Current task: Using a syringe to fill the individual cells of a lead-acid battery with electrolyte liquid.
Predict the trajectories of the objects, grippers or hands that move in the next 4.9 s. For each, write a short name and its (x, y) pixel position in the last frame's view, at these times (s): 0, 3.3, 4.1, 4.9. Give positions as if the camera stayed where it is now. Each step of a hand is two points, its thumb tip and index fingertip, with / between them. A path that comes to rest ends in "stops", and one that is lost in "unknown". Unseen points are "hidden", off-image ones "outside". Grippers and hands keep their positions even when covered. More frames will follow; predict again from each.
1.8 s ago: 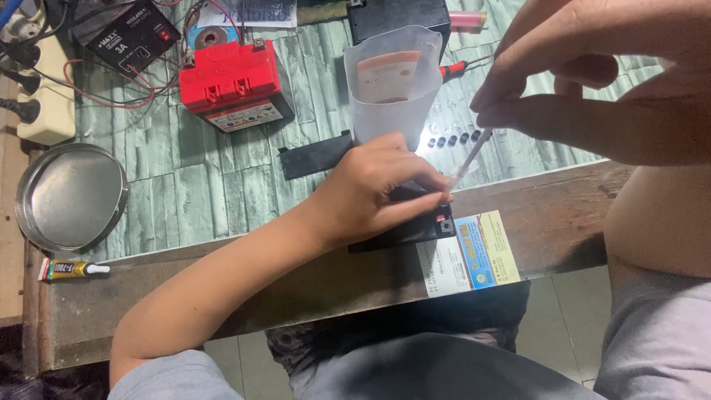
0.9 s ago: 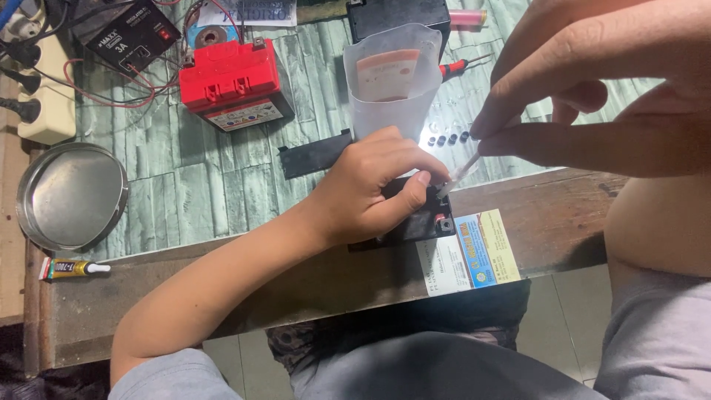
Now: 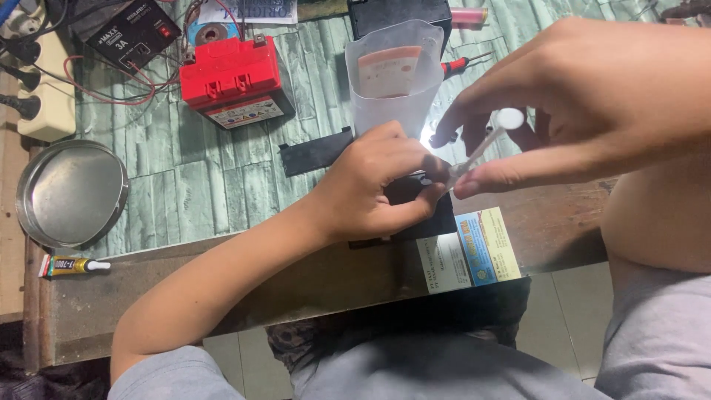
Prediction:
thin white plastic syringe: (471, 159) hidden (469, 166) (463, 173)
left hand: (442, 191)/(440, 184) (427, 159)/(452, 145) (438, 180)/(446, 182) (448, 193)/(448, 189)

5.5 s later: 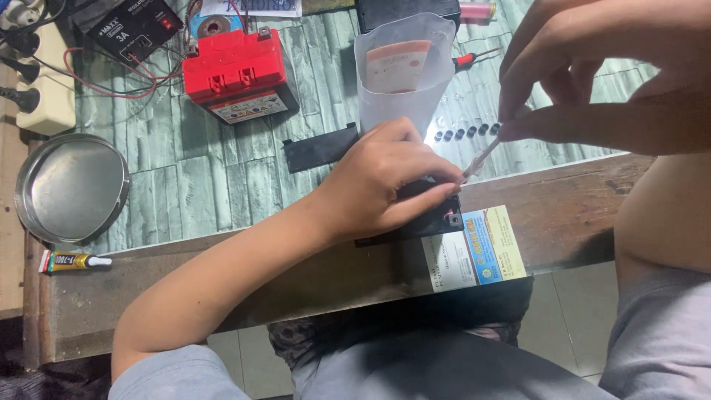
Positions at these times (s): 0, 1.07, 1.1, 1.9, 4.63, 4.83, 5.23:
left hand: (453, 192)/(459, 182) (425, 161)/(447, 157) (425, 162)/(449, 156) (417, 158)/(456, 141) (456, 187)/(473, 171) (457, 188)/(470, 172) (457, 188)/(466, 176)
right hand: (507, 133)/(505, 118) (498, 209)/(457, 176) (507, 202)/(457, 178) unknown

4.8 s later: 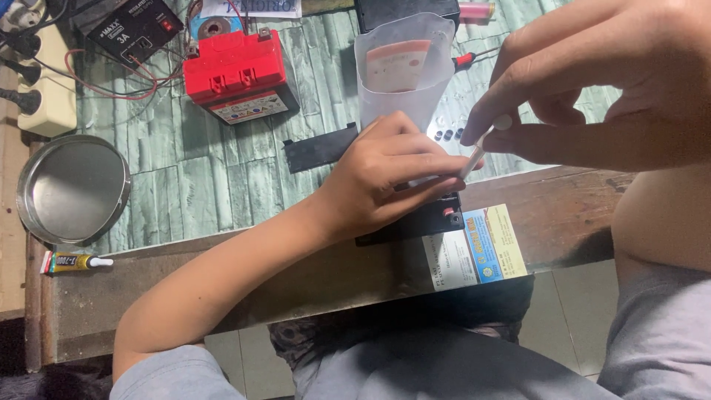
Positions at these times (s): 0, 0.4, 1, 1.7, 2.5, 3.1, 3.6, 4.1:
thin white plastic syringe: (475, 154) (471, 155) (469, 166) (471, 160) (489, 138) (479, 134) (479, 136) (489, 148)
left hand: (455, 185)/(467, 169) (455, 185)/(463, 173) (456, 193)/(455, 184) (455, 199)/(461, 182) (454, 197)/(464, 181) (435, 177)/(457, 177) (444, 181)/(460, 175) (455, 189)/(459, 183)

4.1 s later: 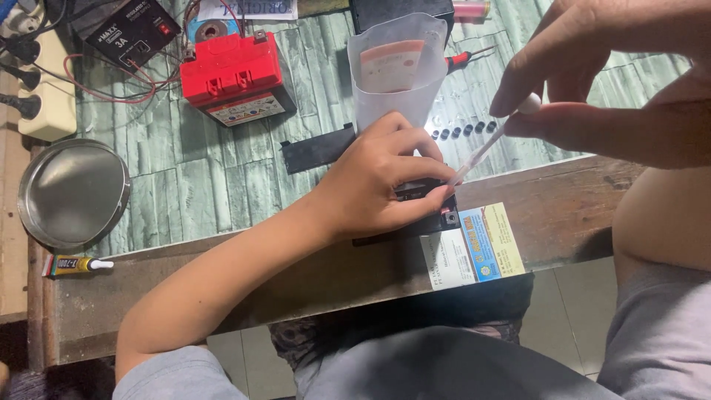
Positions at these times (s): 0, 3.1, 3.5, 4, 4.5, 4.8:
thin white plastic syringe: (484, 148) (466, 152) (455, 149) stops
left hand: (451, 189)/(456, 183) (444, 174)/(448, 154) (444, 175)/(442, 158) (443, 169)/(436, 162) (441, 172)/(437, 165) (440, 175)/(437, 172)

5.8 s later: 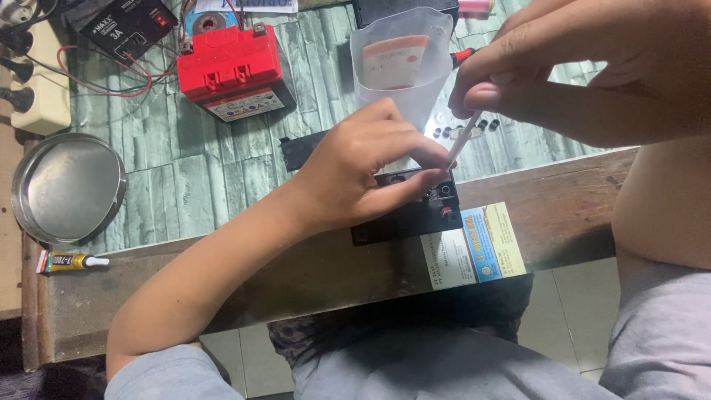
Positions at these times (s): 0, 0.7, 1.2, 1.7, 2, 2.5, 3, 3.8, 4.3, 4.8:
thin white plastic syringe: (464, 134) (472, 127) (487, 111) (490, 116) (485, 121) (484, 124) (488, 151) (457, 155) (452, 166) (450, 167)
left hand: (439, 180)/(445, 169) (440, 177)/(447, 166) (440, 177)/(446, 166) (440, 181)/(446, 169) (438, 181)/(443, 172) (433, 179)/(437, 182) (440, 191)/(444, 183) (436, 182)/(440, 178) (434, 191)/(428, 183) (436, 187)/(432, 182)
right hand: (476, 102)/(450, 93) (495, 84)/(474, 85) (517, 50)/(488, 76) (518, 50)/(489, 73) (506, 88)/(468, 81) (535, 121)/(456, 126) (532, 115)/(457, 153) (487, 162)/(439, 152) (471, 170)/(428, 159) (472, 169)/(428, 161)

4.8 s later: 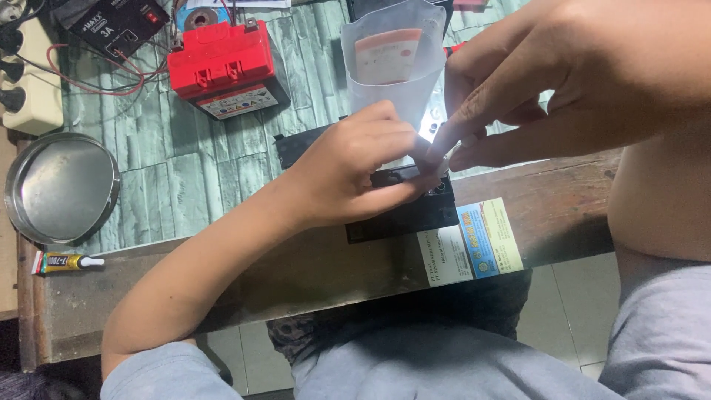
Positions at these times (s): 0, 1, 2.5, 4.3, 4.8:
thin white plastic syringe: (447, 162) (447, 151) (467, 134) hidden hidden
left hand: (433, 183)/(428, 178) (429, 178)/(429, 174) (430, 179)/(429, 180) (384, 168)/(352, 191) (363, 142)/(322, 169)
right hand: (468, 164)/(423, 156) (466, 133)/(429, 121) (519, 68)/(433, 168) unknown

